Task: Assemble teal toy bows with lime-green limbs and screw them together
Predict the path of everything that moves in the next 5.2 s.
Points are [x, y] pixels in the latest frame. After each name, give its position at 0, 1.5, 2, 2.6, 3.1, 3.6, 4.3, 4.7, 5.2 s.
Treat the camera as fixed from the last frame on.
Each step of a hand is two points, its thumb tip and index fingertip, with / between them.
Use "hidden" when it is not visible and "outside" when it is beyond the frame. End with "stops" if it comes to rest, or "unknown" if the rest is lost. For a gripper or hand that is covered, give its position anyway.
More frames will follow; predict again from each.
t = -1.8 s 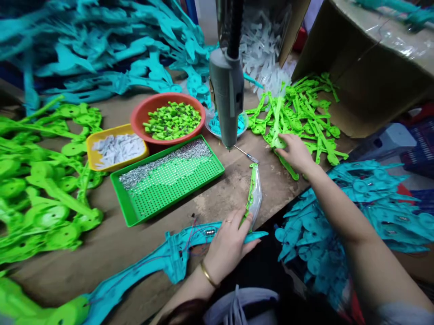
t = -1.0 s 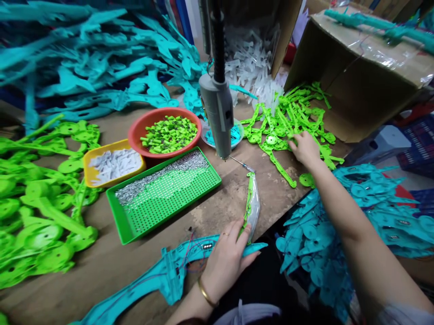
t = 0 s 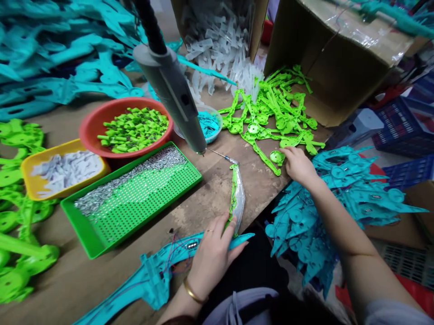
teal toy bow body: [155, 276] [155, 276] [154, 274] [151, 277] [147, 282] [142, 288] [123, 322] [139, 298] [144, 292]
lime-green limb cover: hidden hidden hidden hidden hidden [267, 187] [241, 214] [245, 198] [228, 210]
left hand: [245, 241]/[237, 220] [245, 241]/[237, 220] [244, 241]/[237, 220] [238, 243]/[232, 221] [239, 243]/[233, 221] [257, 232]/[253, 216] [224, 270]/[224, 265] [231, 254]/[217, 235] [233, 253]/[214, 232]
right hand: [288, 161]/[279, 151] [273, 133]/[269, 131] [284, 113]/[277, 109] [296, 111]/[292, 110] [299, 119]/[298, 117] [274, 180]/[264, 162] [239, 249]/[227, 228] [241, 219]/[233, 201] [227, 246]/[215, 227]

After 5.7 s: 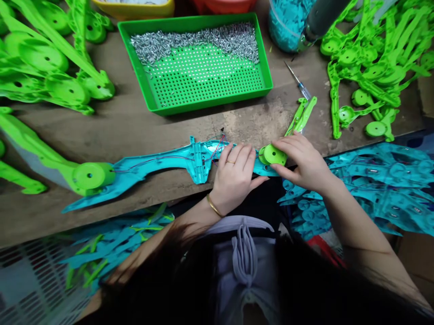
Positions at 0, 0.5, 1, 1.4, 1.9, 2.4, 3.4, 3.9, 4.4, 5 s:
lime-green limb cover: [292, 136] [311, 135] [333, 115] [315, 119] [349, 100] [341, 123] [322, 114] [293, 124] [289, 128] [287, 124]
lime-green limb base shell: [294, 123] [294, 123] [289, 133] [289, 131] [289, 130] [290, 129] [284, 129] [285, 121] [283, 126] hidden
clear plastic blade insert: [302, 131] [302, 131] [297, 137] [294, 137] [295, 134] [298, 133] [292, 131] hidden hidden [295, 120]
left hand: [268, 177]/[256, 152] [271, 179]/[260, 153] [280, 178]/[281, 154] [281, 177]/[280, 153] [282, 178]/[281, 153] [285, 176]/[283, 153] [278, 179]/[285, 164] [276, 181]/[282, 168] [274, 182]/[279, 172] [269, 182]/[271, 171]
right hand: [272, 168]/[268, 145] [304, 145]/[303, 119] [318, 119]/[324, 97] [307, 118]/[308, 98] [324, 107]/[338, 84] [321, 130]/[330, 103] [301, 123]/[307, 98] [274, 161]/[266, 136] [271, 166]/[262, 144] [270, 153]/[264, 144]

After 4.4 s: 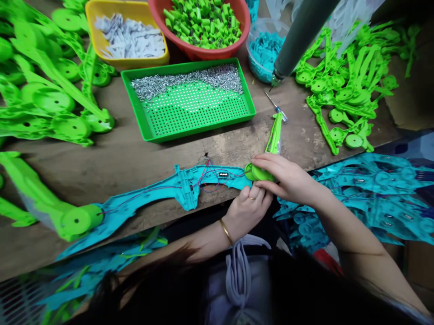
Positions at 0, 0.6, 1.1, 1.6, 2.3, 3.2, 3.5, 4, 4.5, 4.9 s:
teal toy bow body: [186, 187] [187, 186] [189, 185] [210, 179] [218, 176] [213, 178] [210, 179] [206, 180] [202, 180] [195, 180]
lime-green limb base shell: [269, 144] hidden hidden hidden [276, 150] [278, 148] [277, 149] hidden hidden hidden
clear plastic blade insert: hidden [279, 140] [279, 140] [272, 149] [272, 149] [273, 149] [272, 150] [272, 151] stops
left hand: [265, 198]/[269, 188] [259, 199]/[260, 188] [263, 183]/[264, 171] [256, 182]/[262, 173] [251, 179]/[261, 170] [254, 180]/[262, 171] [255, 182]/[264, 174] [253, 182]/[268, 175] [251, 183]/[267, 176] [252, 181]/[262, 176]
right hand: [258, 184]/[249, 164] [257, 172]/[252, 164] [271, 162]/[263, 152] [273, 154]/[276, 139] [273, 155]/[275, 141] [275, 157]/[277, 143] [274, 158]/[275, 143] [274, 157]/[275, 142] [274, 157]/[275, 142] [277, 135]/[278, 123]

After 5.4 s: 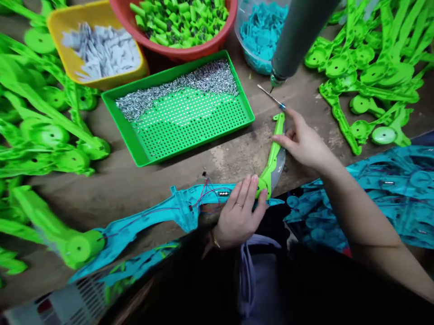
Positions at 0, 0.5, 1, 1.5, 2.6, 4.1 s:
teal toy bow body: [184, 208] [185, 207] [182, 208] [180, 207] [185, 199] [186, 199]
lime-green limb cover: [274, 155] [272, 157] [291, 163] [302, 158] [299, 166] [309, 177]
clear plastic blade insert: [279, 163] [279, 162] [298, 170] [296, 179] [306, 174] [313, 186]
small hand screwdriver: [277, 101] [263, 93] stops
left hand: [266, 206]/[266, 192] [266, 210]/[266, 192] [285, 190]/[276, 178] [293, 181]/[283, 185] [281, 190]/[268, 186] [279, 199]/[266, 194]
right hand: [273, 137]/[283, 109] [272, 130]/[276, 116] [309, 132]/[311, 125] [289, 165]/[293, 158] [274, 191]/[278, 172] [382, 119]/[338, 127]

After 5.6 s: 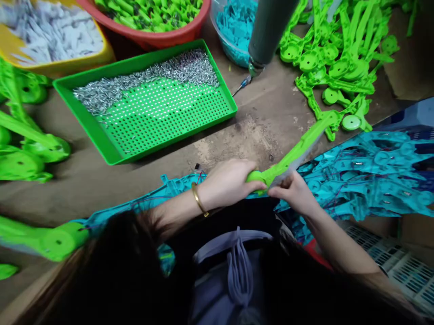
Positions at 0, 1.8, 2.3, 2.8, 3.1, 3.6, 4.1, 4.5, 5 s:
teal toy bow body: [171, 190] hidden hidden hidden [167, 189] [163, 198] [163, 212] [167, 199] [161, 200]
lime-green limb cover: [293, 157] hidden hidden hidden [262, 152] [267, 153] [271, 145] stops
clear plastic blade insert: [297, 163] hidden hidden hidden [279, 157] [276, 168] [255, 164] stops
bunch of lime-green limb covers: [339, 54] [314, 83] [315, 85] [333, 80] [366, 64] [362, 47] [303, 94] stops
small black switch with wires: [197, 166] [197, 166] [197, 166] [197, 166] [197, 166] [197, 166] [197, 166] [192, 168] [168, 176]
right hand: [262, 193]/[268, 172] outside outside [401, 40]/[397, 48] [317, 147]/[340, 114] [315, 115]/[333, 90] [214, 168]/[209, 161] [191, 169]/[189, 167] [169, 180]/[164, 175]

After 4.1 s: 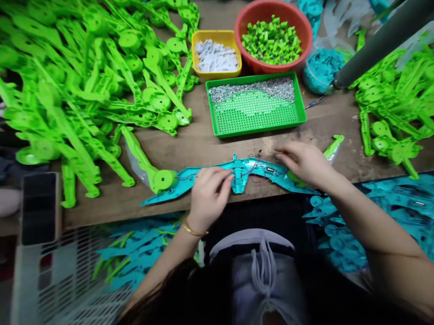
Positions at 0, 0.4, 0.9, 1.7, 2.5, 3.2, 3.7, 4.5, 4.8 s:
small black switch with wires: [260, 152] [256, 154] [248, 150] [238, 161] [239, 161] [243, 162] [242, 163] [246, 162] [245, 161]
left hand: [231, 176]/[232, 173] [254, 174]/[249, 174] [244, 165]/[243, 165] [244, 168]/[245, 168] [243, 167]/[243, 170] [242, 167]/[241, 162] [243, 168]/[240, 163] [245, 170]/[244, 163] [251, 177]/[248, 167]
right hand: [279, 156]/[272, 151] [259, 153]/[255, 152] [253, 152]/[248, 148] [248, 163]/[240, 162] [245, 163]/[243, 163] [245, 163]/[246, 163] [245, 162]/[248, 166] [248, 169]/[252, 166] [249, 167]/[252, 165]

